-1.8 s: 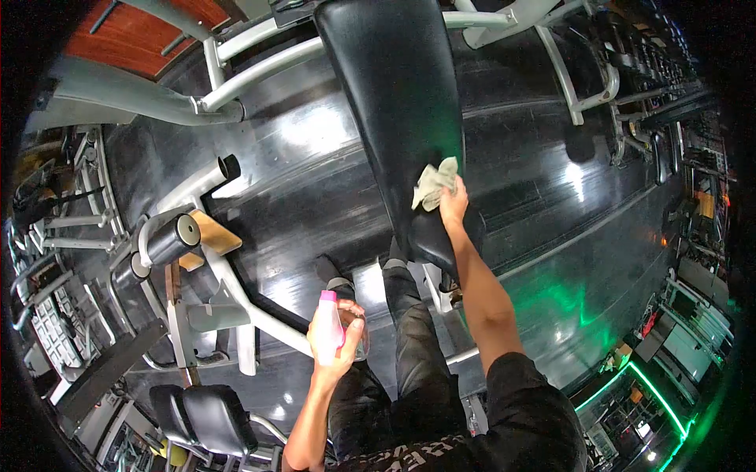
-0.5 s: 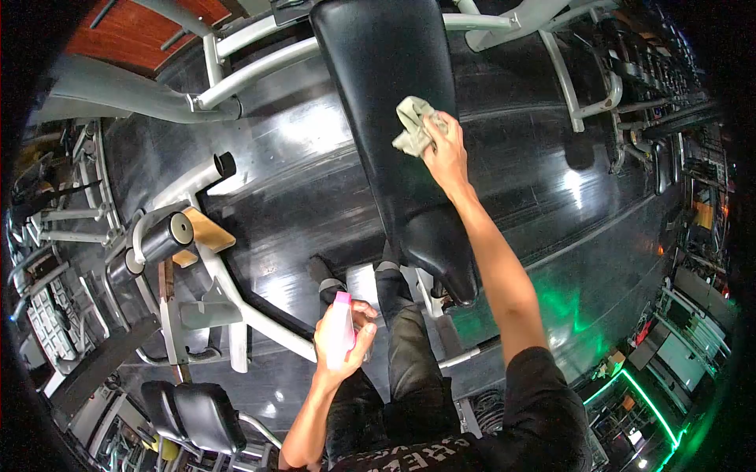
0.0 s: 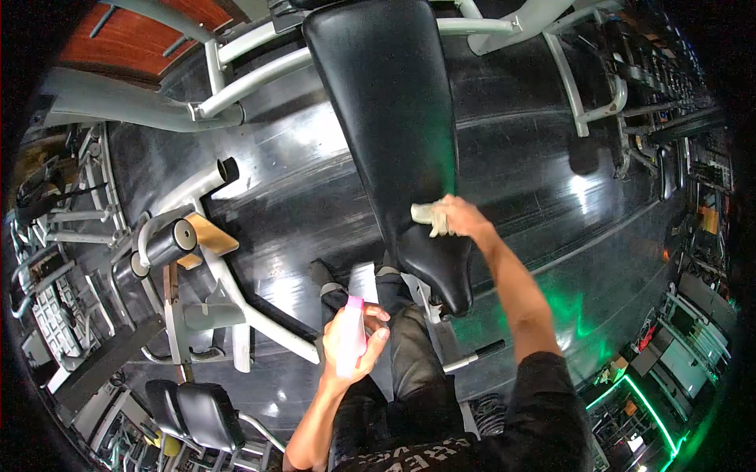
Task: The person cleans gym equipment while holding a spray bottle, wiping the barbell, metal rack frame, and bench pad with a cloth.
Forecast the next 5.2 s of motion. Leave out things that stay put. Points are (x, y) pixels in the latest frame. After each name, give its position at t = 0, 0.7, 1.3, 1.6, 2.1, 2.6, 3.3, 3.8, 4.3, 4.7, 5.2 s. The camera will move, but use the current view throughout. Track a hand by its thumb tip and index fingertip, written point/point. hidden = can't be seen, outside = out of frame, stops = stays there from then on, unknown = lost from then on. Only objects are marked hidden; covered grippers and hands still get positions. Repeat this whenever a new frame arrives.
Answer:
spray bottle with white and pink head: (353, 332) (381, 310) (360, 303) (382, 293) (419, 266) (410, 268) (319, 307) (295, 345) (323, 376) (353, 380) (337, 352)
crumpled beige cloth: (432, 216) (434, 194) (434, 127) (437, 211) (469, 140) (466, 218) (408, 230) (359, 275) (382, 319) (387, 331) (359, 238)
left hand: (385, 324)/(374, 306) (412, 305)/(403, 286) (388, 297)/(379, 283) (413, 288)/(403, 271) (445, 265)/(436, 249) (435, 268)/(426, 251) (347, 302)/(338, 286) (315, 347)/(309, 329) (338, 378)/(333, 370) (368, 381)/(365, 373) (349, 354)/(344, 346)
right hand: (442, 212)/(433, 205) (445, 197)/(436, 190) (454, 139)/(439, 123) (447, 212)/(438, 206) (470, 150)/(473, 138) (474, 226)/(469, 217) (384, 228)/(388, 227) (370, 272)/(366, 266) (390, 322)/(386, 312) (395, 330)/(387, 320) (370, 241)/(363, 234)

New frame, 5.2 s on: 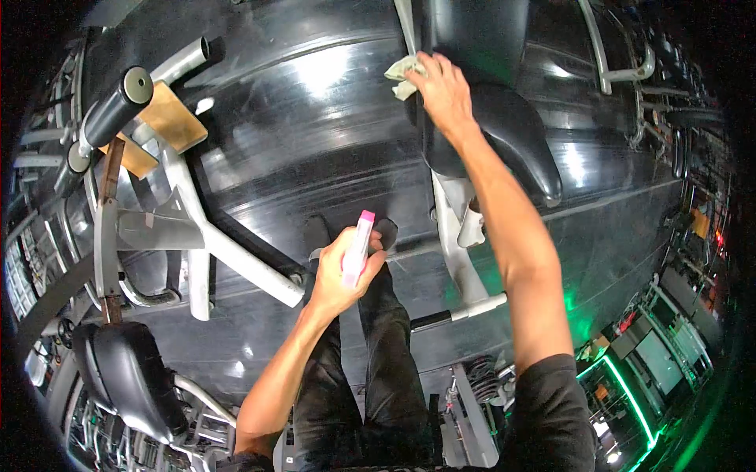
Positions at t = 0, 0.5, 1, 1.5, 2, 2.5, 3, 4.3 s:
spray bottle with white and pink head: (359, 249) (344, 239) (350, 251) (363, 254) (353, 259) (343, 252) (352, 249) (360, 346)
crumpled beige cloth: (406, 76) (423, 126) (417, 182) (413, 124) (449, 169) (450, 148) hidden (394, 198)
left hand: (382, 252)/(375, 235) (366, 239)/(357, 222) (371, 252)/(366, 235) (385, 258)/(379, 245) (377, 260)/(371, 247) (368, 253)/(360, 239) (378, 249)/(369, 231) (397, 342)/(393, 324)
right hand: (422, 81)/(413, 70) (410, 144)/(409, 133) (432, 190)/(416, 180) (422, 135)/(413, 121) (454, 171)/(459, 166) (449, 154)/(457, 151) (471, 154)/(474, 158) (406, 207)/(415, 185)

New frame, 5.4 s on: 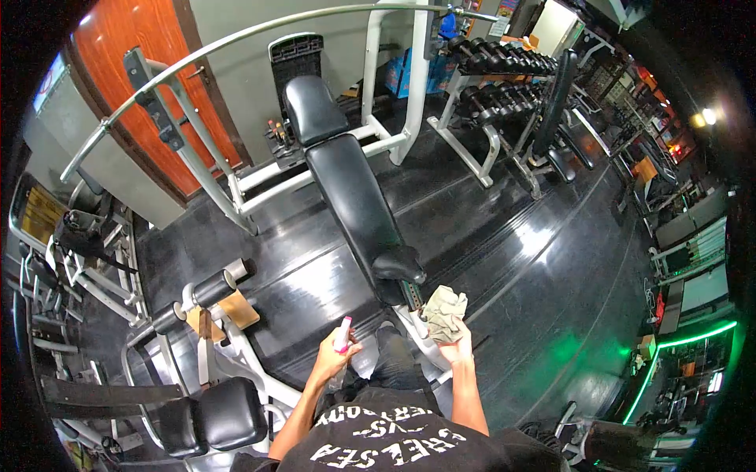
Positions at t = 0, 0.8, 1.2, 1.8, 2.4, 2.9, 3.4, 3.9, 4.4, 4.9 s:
spray bottle with white and pink head: (343, 336) (407, 276) (394, 271) (391, 266) (373, 267) (377, 263) (386, 264) (375, 275) (370, 279) (356, 281)
crumpled beige cloth: (445, 314) (445, 250) (443, 247) (408, 237) (390, 249) (367, 267) (407, 244) (419, 252) (425, 268) (403, 297)
left hand: (360, 343)/(352, 328) (415, 274)/(410, 276) (402, 270)/(399, 270) (398, 264)/(395, 262) (381, 264)/(377, 262) (385, 262)/(381, 258) (395, 263)/(390, 259) (385, 274)/(380, 268) (380, 279)/(378, 274) (367, 281)/(365, 277)
right hand: (454, 314)/(444, 304) (452, 249)/(444, 247) (449, 244)/(442, 243) (409, 238)/(410, 235) (398, 249)/(390, 244) (372, 263)/(365, 265) (412, 245)/(408, 243) (419, 253)/(420, 247) (426, 268)/(427, 262) (400, 297)/(410, 295)

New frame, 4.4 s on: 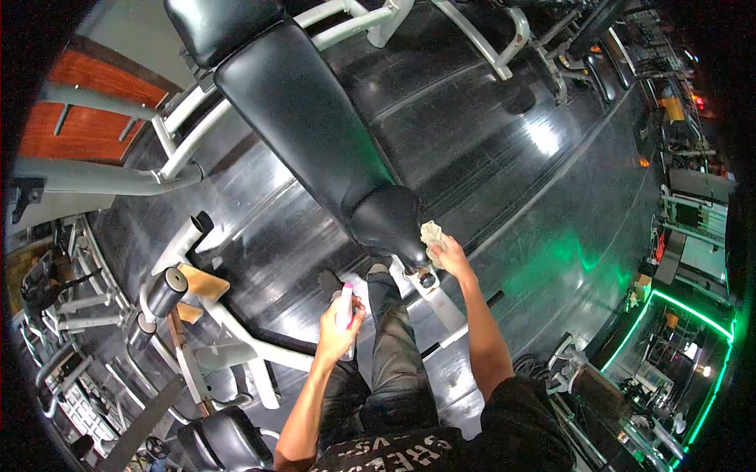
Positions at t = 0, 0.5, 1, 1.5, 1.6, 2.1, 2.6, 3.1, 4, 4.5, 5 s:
spray bottle with white and pink head: (346, 309) (323, 319) (303, 319) (317, 307) (322, 306) (327, 302) (322, 301) (322, 308) (321, 315) (320, 317) (323, 327)
crumpled beige cloth: (432, 241) (399, 283) (343, 239) (391, 255) (409, 264) (423, 188) (346, 246) (352, 226) (410, 225) (442, 217) (366, 208)
left hand: (362, 308)/(357, 297) (341, 316)/(337, 306) (320, 316)/(314, 306) (333, 302)/(326, 289) (340, 302)/(333, 289) (343, 298)/(336, 285) (338, 293)/(327, 282) (338, 302)/(330, 292) (336, 310)/(323, 294) (338, 313)/(322, 293) (338, 321)/(326, 307)
right hand: (433, 242)/(434, 229) (395, 284)/(408, 277) (348, 231)/(343, 228) (403, 253)/(397, 245) (422, 264)/(414, 255) (421, 188)/(426, 177) (350, 239)/(346, 241) (363, 222)/(356, 224) (422, 227)/(413, 217) (445, 223)/(443, 212) (363, 213)/(365, 211)

